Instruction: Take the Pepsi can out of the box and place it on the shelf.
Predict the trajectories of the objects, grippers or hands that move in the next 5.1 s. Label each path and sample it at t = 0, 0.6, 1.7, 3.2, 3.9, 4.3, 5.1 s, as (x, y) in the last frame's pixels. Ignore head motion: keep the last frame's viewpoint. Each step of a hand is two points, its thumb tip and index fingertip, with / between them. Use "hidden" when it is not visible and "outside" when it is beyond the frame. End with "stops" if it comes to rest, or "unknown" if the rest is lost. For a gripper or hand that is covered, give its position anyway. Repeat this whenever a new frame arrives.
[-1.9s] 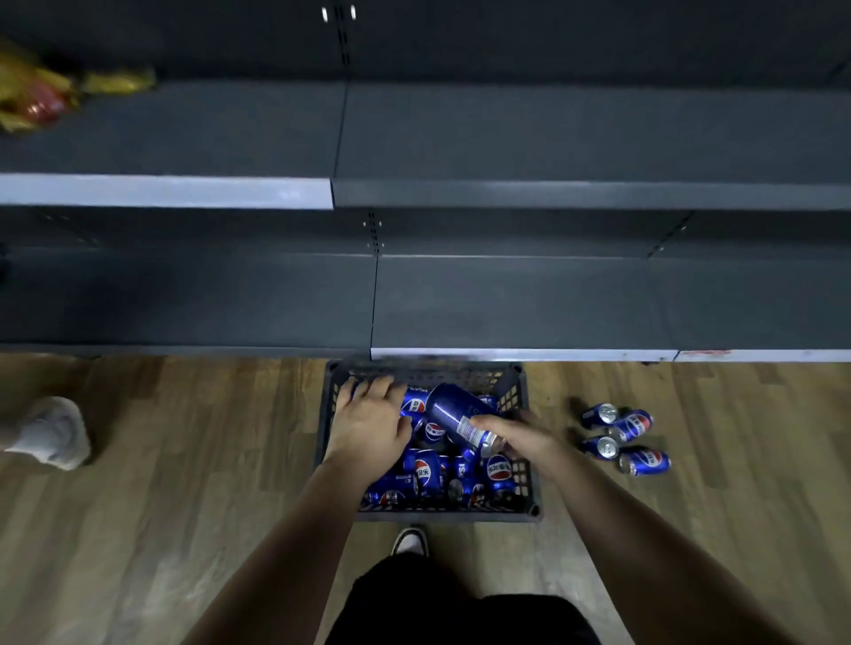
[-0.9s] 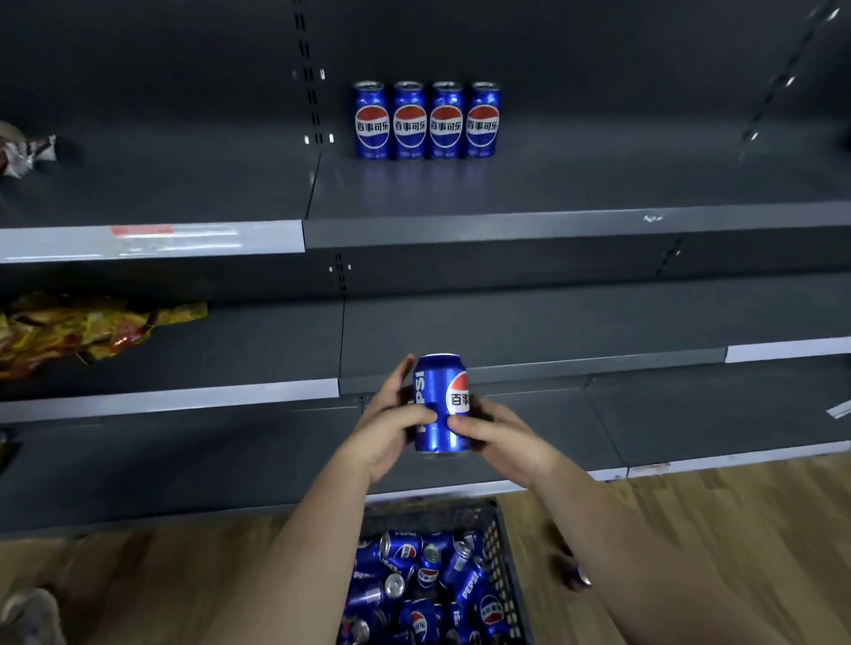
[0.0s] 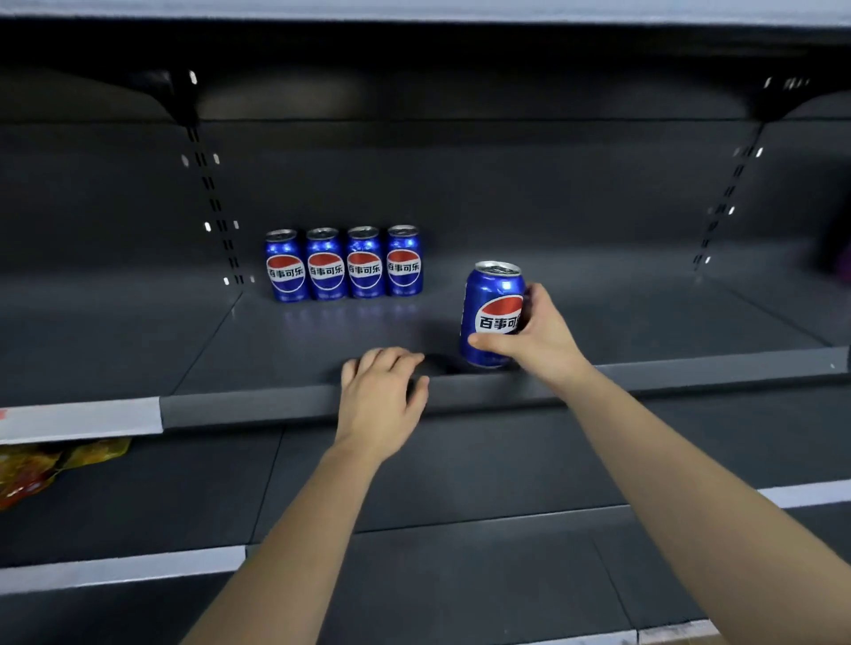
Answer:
blue Pepsi can: (492, 314) (488, 303) (442, 260) stops
left hand: (421, 377)/(418, 359) (431, 340)/(418, 335) (435, 341)/(414, 322) (343, 529)/(336, 469) outside outside outside
right hand: (470, 344)/(501, 301) (475, 332)/(502, 289) (433, 292)/(458, 259) (427, 468)/(443, 420) outside outside outside

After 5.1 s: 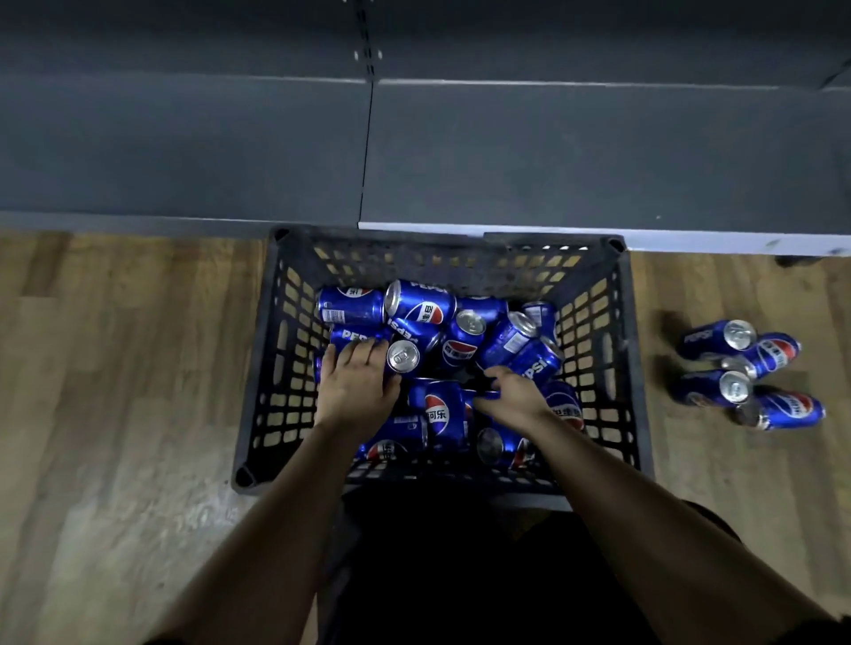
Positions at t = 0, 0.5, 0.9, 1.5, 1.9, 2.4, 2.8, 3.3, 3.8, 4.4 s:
blue Pepsi can: (443, 414) (440, 421) (439, 421) (495, 379) hidden hidden hidden hidden hidden hidden
left hand: (397, 372)/(382, 336) (400, 378)/(388, 344) (393, 381)/(387, 343) (386, 376)/(386, 314) unknown
right hand: (472, 403)/(487, 374) (435, 431)/(449, 406) (428, 423)/(459, 397) (487, 392)/(505, 357) unknown

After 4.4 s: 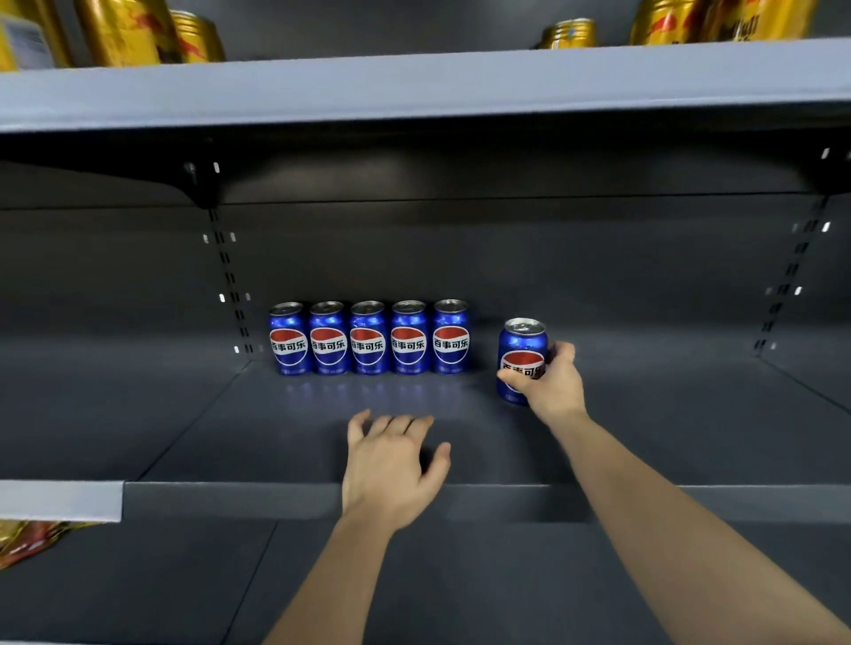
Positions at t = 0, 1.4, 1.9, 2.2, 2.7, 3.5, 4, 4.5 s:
blue Pepsi can: (521, 360) (494, 337) stops
left hand: (444, 442)/(432, 415) (443, 441)/(431, 418) (393, 473)/(392, 439) (330, 529)/(340, 484) outside outside outside outside
right hand: (500, 374)/(542, 352) (483, 364)/(502, 342) (500, 398)/(521, 384) (478, 470)/(493, 440) outside outside outside outside

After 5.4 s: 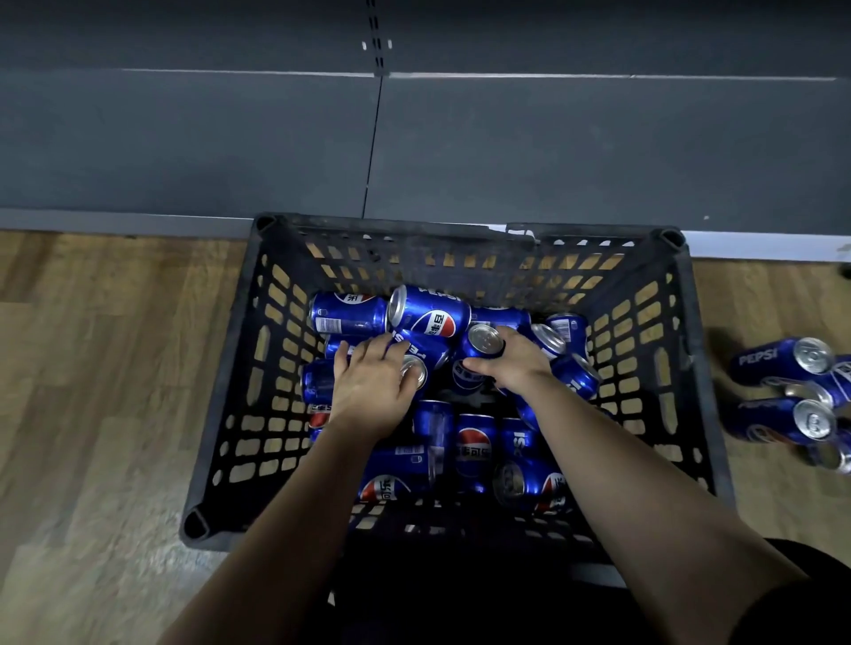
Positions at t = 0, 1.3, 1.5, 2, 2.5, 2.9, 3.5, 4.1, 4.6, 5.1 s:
blue Pepsi can: (476, 356) (732, 221) hidden hidden hidden hidden hidden hidden hidden hidden
left hand: (414, 362)/(405, 335) (498, 238)/(477, 195) unknown
right hand: (461, 362)/(495, 327) (634, 208)/(650, 214) unknown

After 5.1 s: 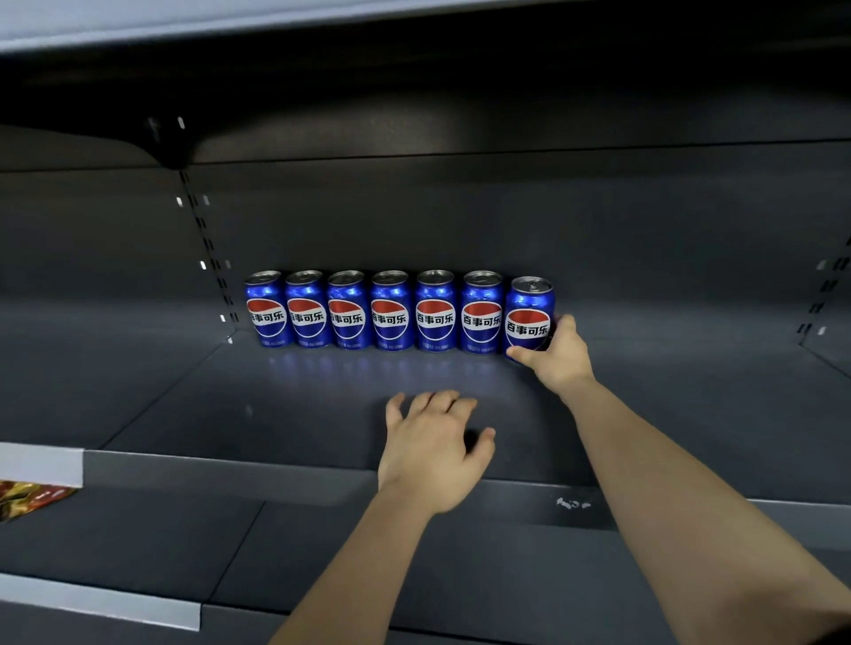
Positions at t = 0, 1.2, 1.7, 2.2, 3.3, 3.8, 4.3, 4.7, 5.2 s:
left hand: (490, 424)/(476, 394) (417, 482)/(420, 436) outside/(212, 635) outside outside outside outside outside outside
right hand: (510, 353)/(545, 327) (471, 398)/(496, 364) outside/(304, 641) outside outside outside outside outside outside

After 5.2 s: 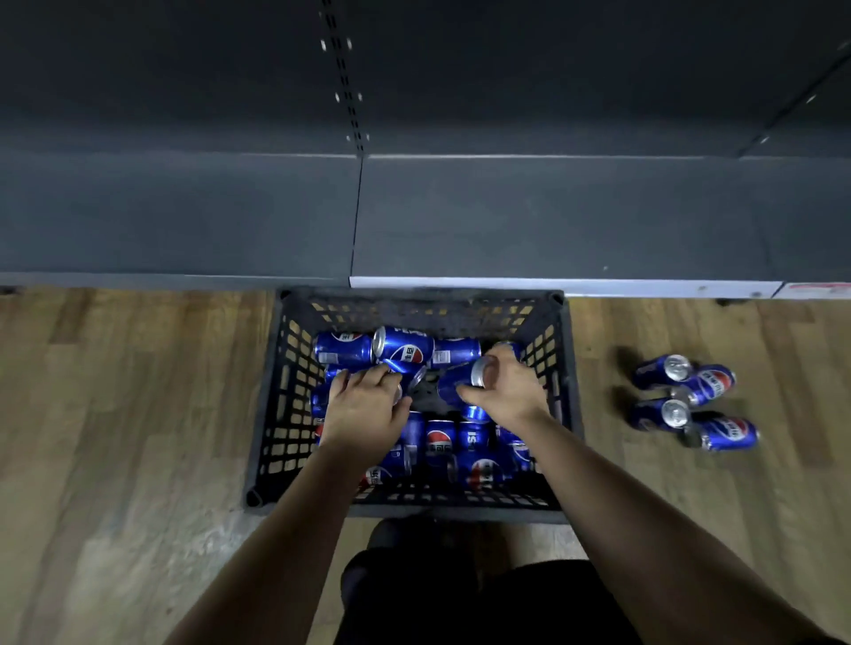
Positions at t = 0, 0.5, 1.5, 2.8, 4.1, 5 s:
left hand: (407, 392)/(399, 371) (457, 58)/(425, 51) unknown
right hand: (460, 389)/(486, 358) (718, 77)/(683, 188) unknown

